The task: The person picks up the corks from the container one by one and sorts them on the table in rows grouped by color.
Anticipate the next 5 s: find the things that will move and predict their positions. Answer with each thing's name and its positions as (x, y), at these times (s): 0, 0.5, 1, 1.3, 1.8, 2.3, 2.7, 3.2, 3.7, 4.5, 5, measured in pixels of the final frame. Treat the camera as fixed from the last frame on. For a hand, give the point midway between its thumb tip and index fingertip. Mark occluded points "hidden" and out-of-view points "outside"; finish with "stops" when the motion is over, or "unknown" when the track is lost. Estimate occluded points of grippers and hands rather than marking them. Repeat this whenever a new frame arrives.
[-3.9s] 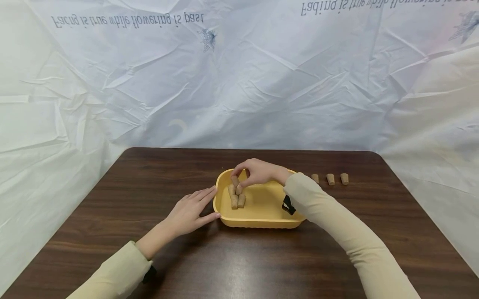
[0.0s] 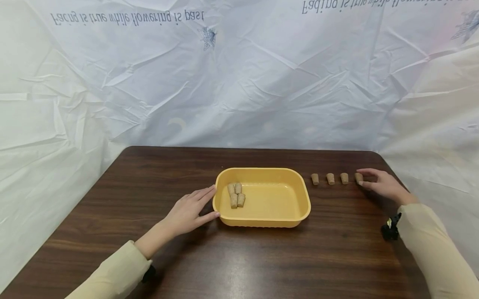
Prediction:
right hand: (362, 177) (361, 178) (361, 178) (362, 178) (359, 169) (330, 163) (306, 159) (274, 159) (251, 168) (241, 185) (245, 196)

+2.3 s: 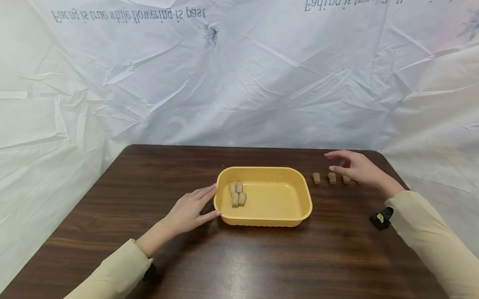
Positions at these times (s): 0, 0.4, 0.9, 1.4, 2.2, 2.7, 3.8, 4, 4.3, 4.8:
light tan cork: (242, 199) (242, 199) (242, 199) (242, 199) (242, 199) (242, 199) (242, 198) (242, 196) (244, 190) (255, 173)
right hand: (331, 163) (308, 158) (275, 158) (253, 167) (243, 184) (246, 195) (243, 201) (243, 198) (245, 189) (255, 175)

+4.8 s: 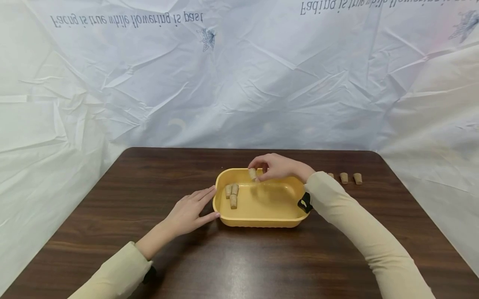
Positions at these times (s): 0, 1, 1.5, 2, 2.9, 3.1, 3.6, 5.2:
light tan cork: (253, 174) (290, 169) (308, 175) (319, 183) (319, 196) stops
right hand: (254, 176) (292, 171) (310, 176) (323, 184) (323, 196) (323, 197) (322, 198) (294, 161)

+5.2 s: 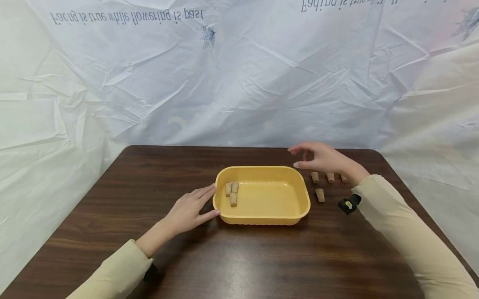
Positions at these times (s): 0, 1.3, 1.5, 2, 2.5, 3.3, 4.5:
light tan cork: (234, 199) (234, 199) (234, 199) (233, 200) (233, 198) (239, 176) (280, 176)
right hand: (294, 159) (238, 186) (237, 191) (234, 199) (233, 201) (240, 177) (282, 177)

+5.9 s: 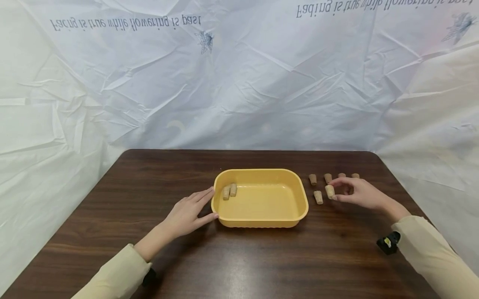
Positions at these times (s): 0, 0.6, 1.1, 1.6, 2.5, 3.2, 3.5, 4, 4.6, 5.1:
right hand: (335, 192) (338, 198) (337, 198) (338, 195) (337, 198) (335, 193) (326, 179) (293, 164) (254, 167) (240, 179)

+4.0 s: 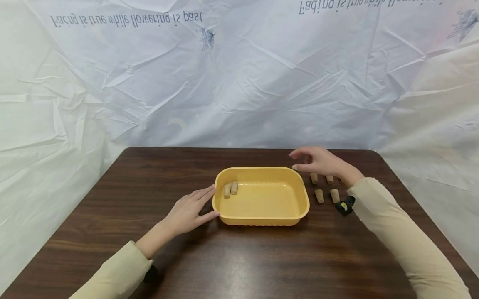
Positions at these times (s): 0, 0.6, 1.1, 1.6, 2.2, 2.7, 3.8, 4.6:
light tan cork: (234, 188) (234, 188) (234, 188) (234, 188) (234, 188) (235, 187) (281, 170) (311, 181)
right hand: (294, 163) (255, 166) (241, 177) (236, 188) (235, 190) (235, 186) (283, 170) (315, 182)

